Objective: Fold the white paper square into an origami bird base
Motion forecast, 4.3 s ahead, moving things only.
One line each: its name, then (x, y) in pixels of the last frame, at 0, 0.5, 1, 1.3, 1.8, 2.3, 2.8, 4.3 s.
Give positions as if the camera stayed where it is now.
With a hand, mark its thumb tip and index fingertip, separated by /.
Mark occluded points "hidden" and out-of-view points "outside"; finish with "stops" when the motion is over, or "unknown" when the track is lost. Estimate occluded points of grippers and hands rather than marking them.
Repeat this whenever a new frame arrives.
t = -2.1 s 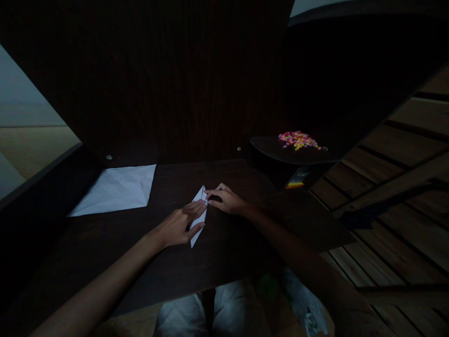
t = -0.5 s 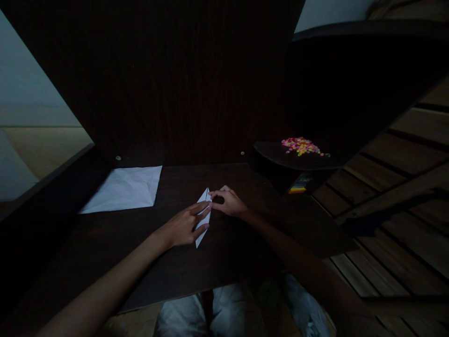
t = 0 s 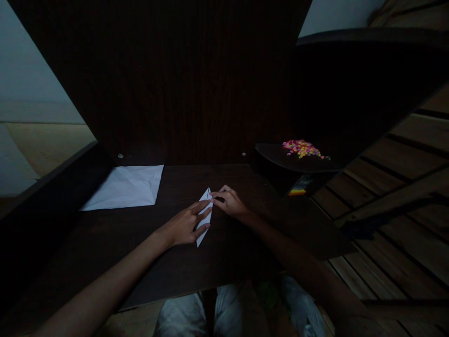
folded white origami paper: (204, 216) (204, 216) (204, 216) (204, 216) (204, 214) (201, 203) (203, 203) (206, 199)
left hand: (209, 226)/(216, 209) (209, 227)/(215, 210) (209, 227)/(214, 211) (210, 221)/(215, 212) (211, 229)/(215, 219) (196, 217)/(208, 207) (198, 214)/(206, 206) (200, 206)/(204, 200)
right hand: (211, 201)/(209, 198) (213, 200)/(208, 198) (212, 200)/(208, 198) (211, 201)/(209, 198) (212, 200)/(208, 199) (212, 206)/(207, 200) (217, 207)/(207, 210) (215, 200)/(210, 202)

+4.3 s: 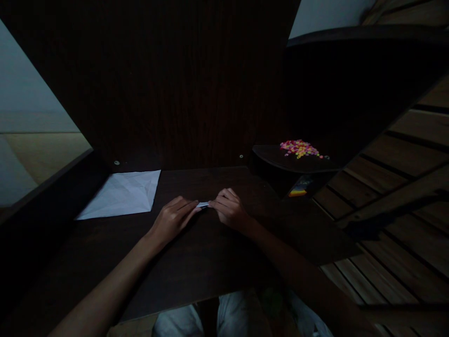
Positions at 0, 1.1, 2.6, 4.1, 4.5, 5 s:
left hand: (197, 211)/(201, 205) (198, 224)/(203, 222) (196, 217)/(204, 214) (199, 216)/(200, 217) (199, 215)/(200, 216) (196, 213)/(194, 215)
right hand: (213, 205)/(208, 207) (211, 222)/(212, 223) (207, 218)/(203, 213) (204, 218)/(208, 218) (207, 220)/(209, 216) (213, 221)/(210, 218)

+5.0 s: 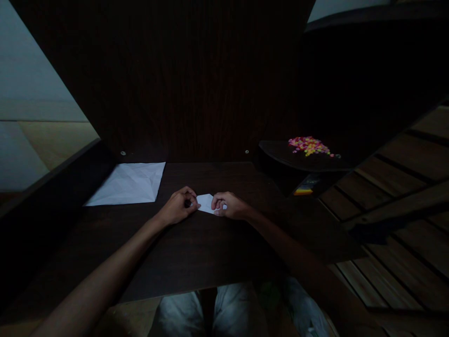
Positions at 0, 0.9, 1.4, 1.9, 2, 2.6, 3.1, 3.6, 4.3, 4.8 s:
right hand: (215, 214)/(212, 211) (215, 216)/(204, 216) (218, 220)/(199, 214) (220, 220)/(198, 212) (220, 220)/(198, 212) (211, 218)/(195, 209) (209, 221)/(192, 209) (217, 223)/(196, 210) (216, 223)/(211, 219) (214, 204)/(213, 203)

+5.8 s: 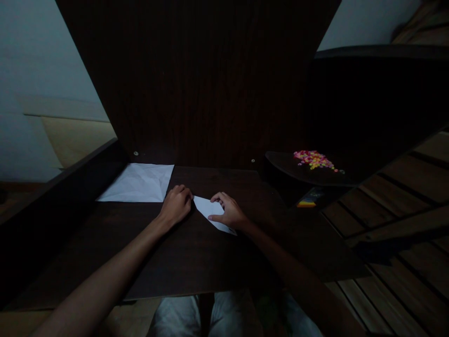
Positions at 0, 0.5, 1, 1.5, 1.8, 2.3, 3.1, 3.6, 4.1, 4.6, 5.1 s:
folded white origami paper: (214, 213) (217, 203) (216, 201) (216, 205) (217, 206) (217, 208) (216, 213) (217, 214) stops
left hand: (188, 198)/(192, 200) (203, 198)/(202, 199) (216, 211)/(214, 208) (214, 207)/(214, 200) (215, 208)/(218, 206) (214, 206)/(217, 205) (212, 206)/(212, 209) (214, 207)/(212, 211) (214, 207)/(212, 211) (213, 205)/(210, 208) (208, 199)/(207, 203)
right hand: (210, 218)/(211, 203) (214, 205)/(220, 196) (214, 203)/(223, 189) (213, 204)/(214, 202) (214, 205)/(213, 204) (214, 206)/(214, 204) (213, 211)/(211, 209) (214, 212)/(212, 210) (213, 215)/(210, 212) (211, 217)/(208, 211) (210, 217)/(206, 212)

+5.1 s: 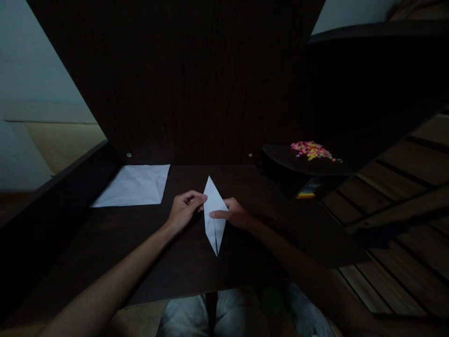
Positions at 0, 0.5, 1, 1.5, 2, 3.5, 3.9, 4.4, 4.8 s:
folded white origami paper: (215, 214) (217, 203) (212, 198) (209, 202) (208, 202) (207, 211) (204, 206) (205, 200) (212, 205)
left hand: (207, 197)/(206, 201) (213, 204)/(212, 205) (210, 202)/(208, 203) (211, 202)/(210, 201) (211, 202)/(209, 199) (208, 201)/(205, 202) (203, 195)/(200, 198) (196, 190)/(189, 181) (207, 210)/(210, 201)
right hand: (210, 215)/(206, 211) (213, 205)/(213, 205) (216, 196)/(216, 199) (218, 196)/(216, 206) (217, 198)/(215, 207) (206, 217)/(211, 213) (208, 211)/(208, 207) (217, 201)/(215, 197) (216, 205)/(213, 202)

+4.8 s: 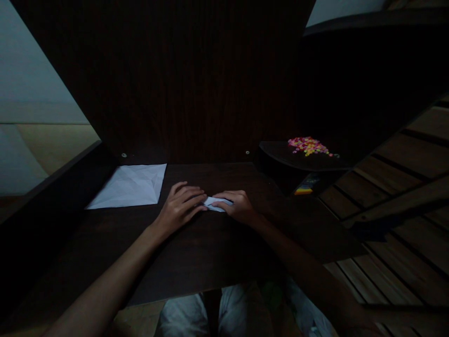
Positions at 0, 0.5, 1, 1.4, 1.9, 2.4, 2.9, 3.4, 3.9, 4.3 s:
left hand: (204, 209)/(207, 199) (205, 211)/(209, 206) (204, 210)/(208, 206) (204, 210)/(208, 205) (206, 211)/(210, 205) (202, 208)/(206, 209) (199, 210)/(203, 210) (206, 211)/(208, 211) (205, 211)/(205, 213) (205, 210)/(203, 212)
right hand: (213, 204)/(210, 200) (209, 210)/(211, 205) (213, 206)/(211, 202) (213, 205)/(212, 202) (212, 204)/(211, 203) (214, 202)/(212, 202) (211, 212)/(207, 210) (215, 204)/(207, 205) (211, 210)/(213, 211) (212, 210)/(212, 210)

